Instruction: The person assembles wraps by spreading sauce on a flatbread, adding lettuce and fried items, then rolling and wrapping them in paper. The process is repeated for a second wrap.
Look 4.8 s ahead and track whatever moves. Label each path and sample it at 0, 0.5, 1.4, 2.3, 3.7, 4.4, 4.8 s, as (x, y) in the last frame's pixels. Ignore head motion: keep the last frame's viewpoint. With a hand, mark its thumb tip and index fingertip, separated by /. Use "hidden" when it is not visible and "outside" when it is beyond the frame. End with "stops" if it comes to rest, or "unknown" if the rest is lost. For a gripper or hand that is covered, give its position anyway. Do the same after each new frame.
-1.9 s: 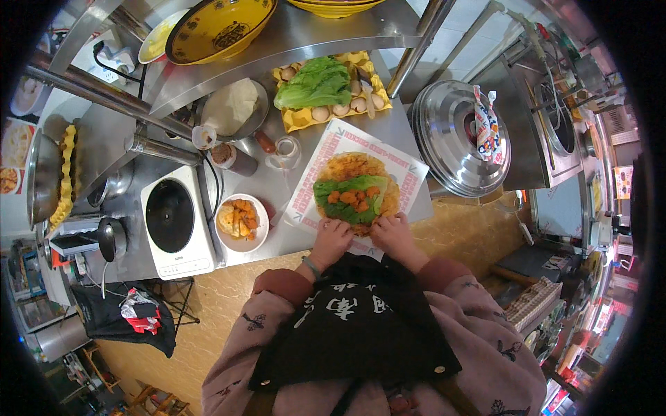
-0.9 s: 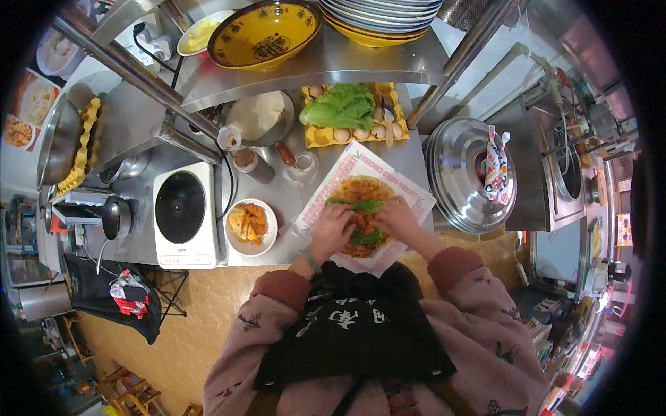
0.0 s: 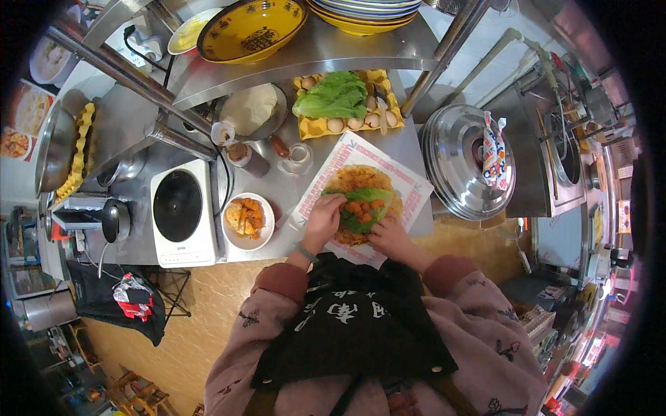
flatbread wrap with lettuce and fried filling: (360, 204) (353, 186) (360, 184) (361, 183) (352, 180) (359, 177) (362, 178)
left hand: (337, 209)/(344, 199) (344, 205)/(348, 194) (353, 203)/(355, 191) (357, 200)/(357, 178) (343, 199)/(329, 178) (356, 191)/(353, 170) (358, 189)/(352, 173)
right hand: (374, 244)/(375, 241) (363, 198)/(363, 195) (370, 205)/(367, 196) (366, 201)/(365, 186) (364, 192)/(356, 182) (362, 182)/(358, 175) (362, 151)/(369, 146)

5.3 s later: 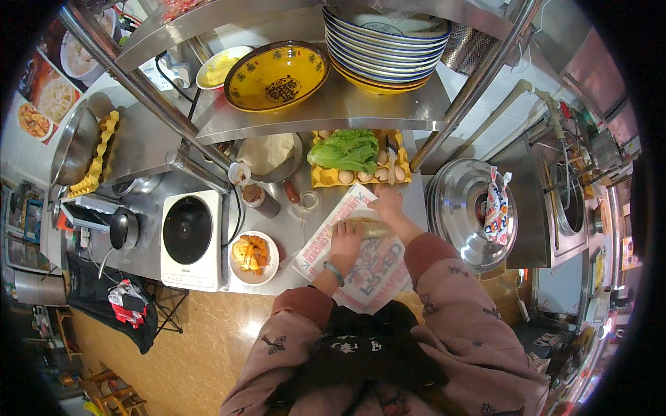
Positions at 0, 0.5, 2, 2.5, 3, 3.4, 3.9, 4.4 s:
left hand: (356, 235)/(357, 224) (351, 239)/(351, 231) (352, 247)/(355, 217) (355, 252)/(356, 227) (351, 250)/(354, 232) (350, 250)/(355, 233) (357, 253)/(359, 237) (357, 258)/(360, 243)
right hand: (369, 205)/(376, 197) (370, 206)/(375, 203) (373, 259)/(367, 254) (369, 267)/(366, 255) (364, 250)/(361, 229) (370, 250)/(367, 232) (360, 245)/(358, 233) (368, 253)/(365, 238)

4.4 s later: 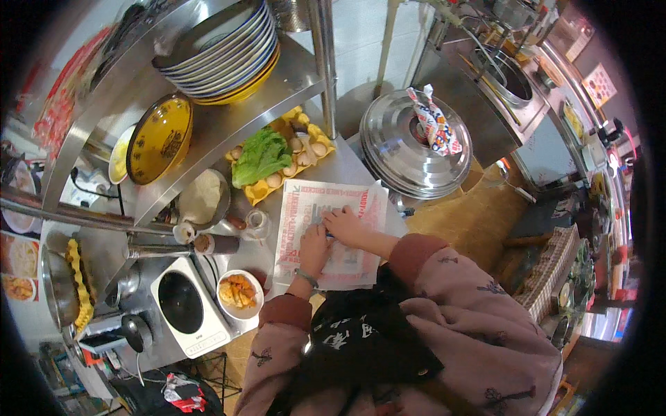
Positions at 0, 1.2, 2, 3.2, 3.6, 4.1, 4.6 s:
printed wrapping paper sheet: (327, 229) (339, 230) (349, 228) (344, 234) (346, 237) (344, 237) (336, 241)
left hand: (330, 244)/(324, 229) (348, 235)/(349, 217) (336, 225)/(337, 219) (337, 229)/(337, 224) (344, 244)/(338, 235) (336, 255)/(329, 237) (331, 244)/(327, 233)
right hand: (337, 234)/(326, 222) (365, 200)/(369, 196) (356, 235)/(365, 220) (350, 252)/(341, 240) (360, 243)/(362, 236) (356, 238)/(366, 229) (347, 243)/(337, 230)

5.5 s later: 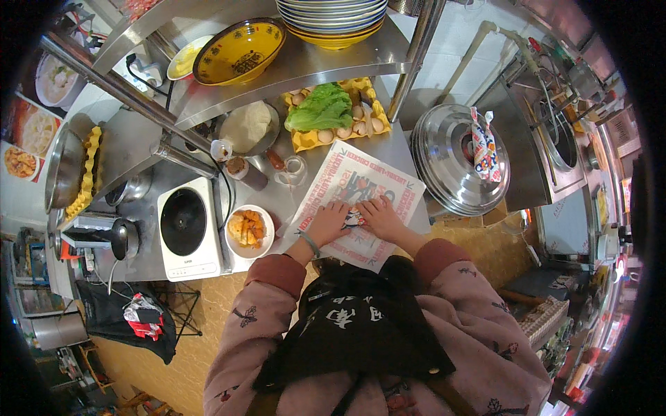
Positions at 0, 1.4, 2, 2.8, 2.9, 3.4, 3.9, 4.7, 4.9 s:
flatbread wrap with lettuce and fried filling: hidden hidden hidden (348, 226) (346, 227) (336, 232) hidden hidden hidden
printed wrapping paper sheet: (354, 219) (358, 225) (350, 233) (348, 219) (348, 224) (330, 229) (334, 215) (331, 263) (345, 247)
left hand: (348, 232)/(347, 208) (351, 235)/(356, 213) (336, 242)/(330, 221) (353, 234)/(340, 210) (352, 233)/(340, 210) (343, 234)/(329, 212) (346, 237)/(341, 216) (342, 274)/(350, 270) (343, 269)/(346, 256)
right hand: (363, 228)/(358, 205) (369, 226)/(366, 211) (357, 242)/(359, 220) (367, 233)/(361, 196) (367, 225)/(362, 200) (359, 242)/(338, 226) (367, 223)/(369, 212) (375, 232)/(374, 226) (384, 236)/(384, 234)

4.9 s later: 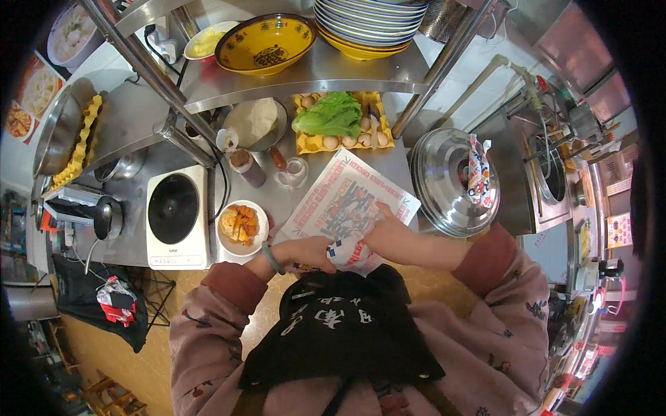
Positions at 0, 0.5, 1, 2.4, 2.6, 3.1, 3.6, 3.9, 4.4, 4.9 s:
printed wrapping paper sheet: (339, 254) (345, 236) (317, 272) (306, 284) (307, 276) (288, 219) (279, 211) (285, 210) (304, 209) (281, 204)
left hand: (336, 275)/(339, 263) (331, 260)/(330, 244) (326, 274)/(337, 278) (312, 292)/(323, 295) (310, 295)/(314, 284) (304, 233)/(293, 217) (287, 220)/(287, 206) (298, 222)/(296, 210) (309, 226)/(310, 199) (296, 214)/(293, 193)
right hand: (378, 247)/(379, 245) (377, 235)/(369, 241) (364, 238)/(356, 230) (354, 255)/(345, 250) (347, 261)/(351, 257) (340, 185)/(341, 196) (302, 199)/(296, 191) (302, 195)/(296, 188) (313, 193)/(311, 190) (332, 166)/(327, 165)

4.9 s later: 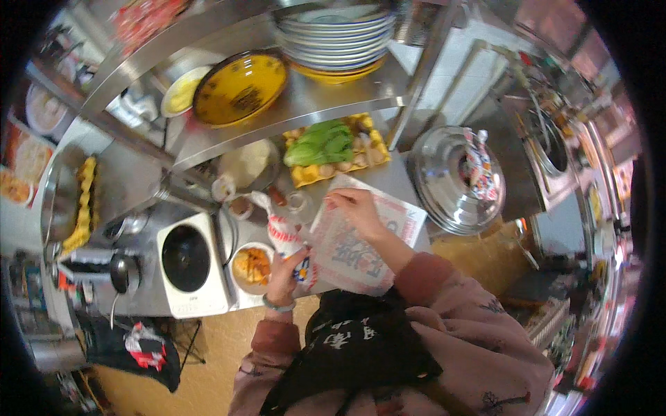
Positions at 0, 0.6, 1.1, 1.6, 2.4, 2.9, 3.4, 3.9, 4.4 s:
printed wrapping paper sheet: (288, 243) (303, 203) (315, 210) (313, 210) (314, 209) (323, 212) (317, 207) (408, 198) (465, 161)
left hand: (304, 252)/(297, 230) (288, 214)/(309, 198) (318, 212)/(318, 198) (328, 214)/(314, 202) (329, 218)/(315, 202) (330, 227)/(324, 202) (328, 219)/(322, 201) (369, 228)/(362, 207) (318, 227)/(316, 219)
right hand: (331, 197)/(326, 196) (322, 229)/(329, 193) (353, 215)/(356, 199) (345, 221)/(351, 204) (348, 221)/(361, 200) (347, 223)/(346, 222) (349, 241)/(348, 213) (410, 233)/(406, 226) (456, 176)/(467, 167)

